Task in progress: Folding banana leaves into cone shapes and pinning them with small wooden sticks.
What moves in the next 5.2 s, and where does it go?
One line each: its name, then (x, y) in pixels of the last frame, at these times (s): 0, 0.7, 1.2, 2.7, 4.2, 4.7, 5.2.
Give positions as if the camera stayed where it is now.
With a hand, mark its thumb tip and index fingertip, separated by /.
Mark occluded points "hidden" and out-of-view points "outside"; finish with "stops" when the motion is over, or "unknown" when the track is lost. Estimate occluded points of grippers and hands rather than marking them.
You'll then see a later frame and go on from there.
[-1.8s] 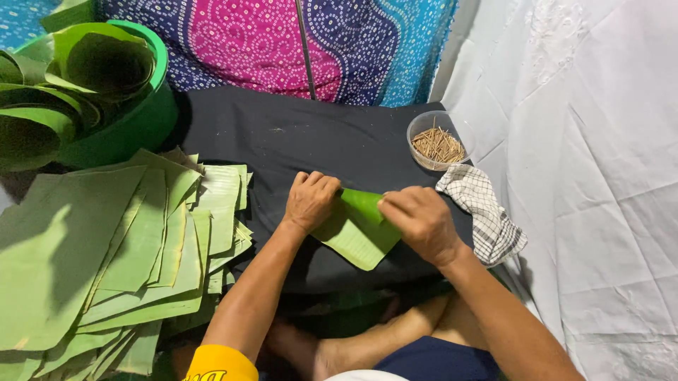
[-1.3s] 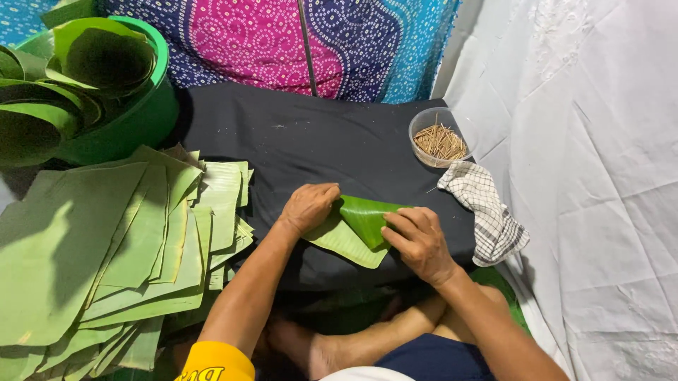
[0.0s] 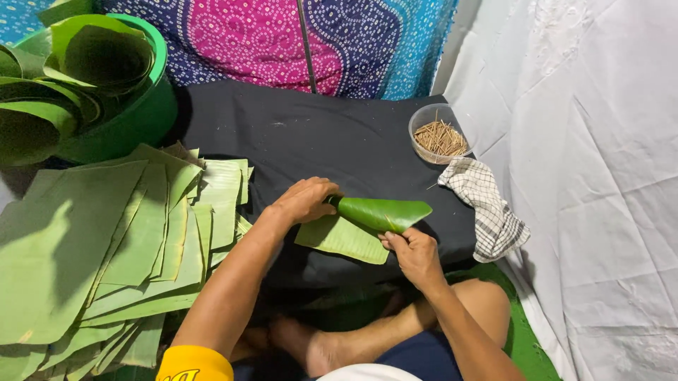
banana leaf rolled into a cone: (366, 221) (367, 201) (350, 179) (339, 207) (380, 183) (401, 174) (397, 182)
left hand: (333, 213)/(343, 193) (330, 214)/(328, 196) (346, 209)/(338, 186) (335, 215)/(328, 206) (388, 189)/(381, 182) (408, 182)/(402, 174) (401, 189)/(396, 179)
right hand: (392, 233)/(385, 232) (411, 235)/(415, 220) (368, 234)/(369, 206) (347, 242)/(361, 199) (445, 183)/(440, 174) (444, 176)/(436, 177) (447, 185)/(442, 182)

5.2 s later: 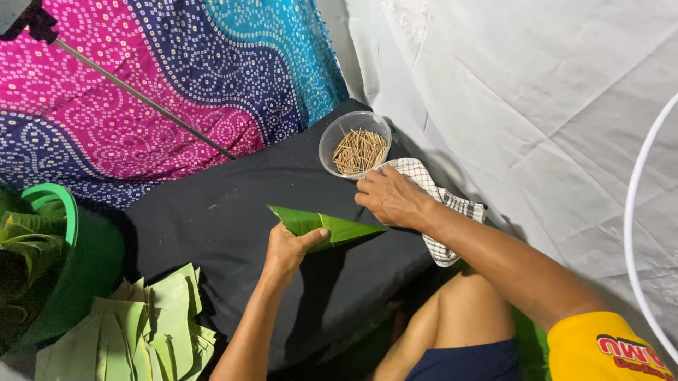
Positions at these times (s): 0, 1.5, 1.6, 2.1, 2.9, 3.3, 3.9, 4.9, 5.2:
banana leaf rolled into a cone: (320, 226) (322, 236) (323, 236) (322, 238) (297, 246) (288, 258) (284, 265) (280, 277) (272, 295)
small wooden stick: hidden hidden hidden hidden (320, 252) (311, 262) (306, 269) (299, 277) (292, 294)
left hand: (325, 232)/(319, 223) (321, 239)/(315, 232) (322, 241)/(314, 232) (320, 241)/(314, 233) (304, 251)/(301, 247) (296, 263)/(298, 261) (295, 269)/(298, 271) (278, 286)/(278, 278) (272, 301)/(271, 293)
right hand: (372, 205)/(366, 203) (384, 197)/(371, 198) (384, 199)/(373, 202) (367, 208)/(364, 206) (328, 248)/(326, 243) (319, 259)/(318, 253) (314, 263)/(312, 259) (304, 277)/(305, 273) (299, 293)/(300, 289)

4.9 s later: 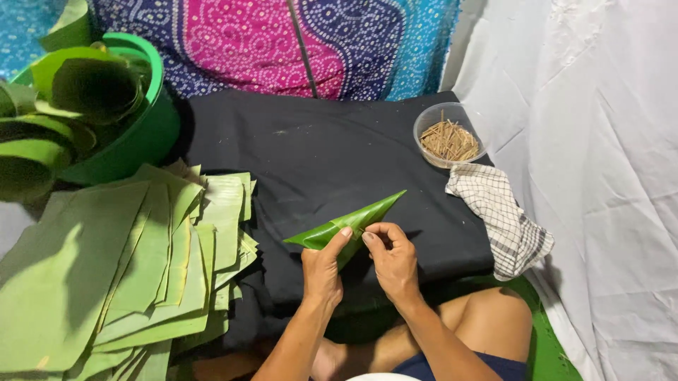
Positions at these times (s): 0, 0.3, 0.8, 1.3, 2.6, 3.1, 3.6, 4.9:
banana leaf rolled into a cone: (345, 225) (334, 238) (338, 241) (336, 241) (336, 219) (323, 207) (343, 221) (313, 209)
small wooden stick: (361, 233) (352, 245) hidden hidden (350, 244) (339, 233) (351, 243) hidden
left hand: (346, 231)/(344, 225) (337, 242)/(334, 235) (344, 246)/(341, 239) (344, 247)/(342, 240) (314, 232)/(316, 190) (319, 223)/(309, 198) (288, 203)/(283, 191) (320, 212)/(321, 205)
right hand: (366, 235)/(366, 232) (359, 246)/(359, 243) (361, 250)/(362, 249) (357, 250)/(354, 250) (369, 259)/(361, 238) (361, 262)/(354, 242) (358, 261)/(352, 244) (350, 271)/(349, 256)

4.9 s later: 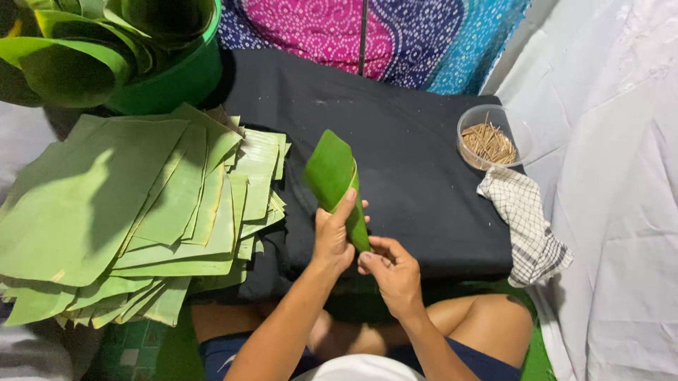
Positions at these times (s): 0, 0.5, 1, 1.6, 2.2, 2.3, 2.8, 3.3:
banana leaf rolled into a cone: (339, 188) (376, 229) (371, 249) (380, 255) (352, 219) (333, 215) outside outside
left hand: (348, 192)/(348, 185) (377, 264)/(353, 188) (371, 280)/(384, 285) (355, 249)/(358, 223) (333, 258)/(312, 195) (311, 253)/(276, 190) outside outside
right hand: (367, 256)/(367, 241) (389, 248)/(393, 209) (404, 284)/(399, 285) (407, 257)/(410, 231) (375, 247)/(381, 198) (356, 235)/(368, 176) (109, 138)/(15, 25) outside

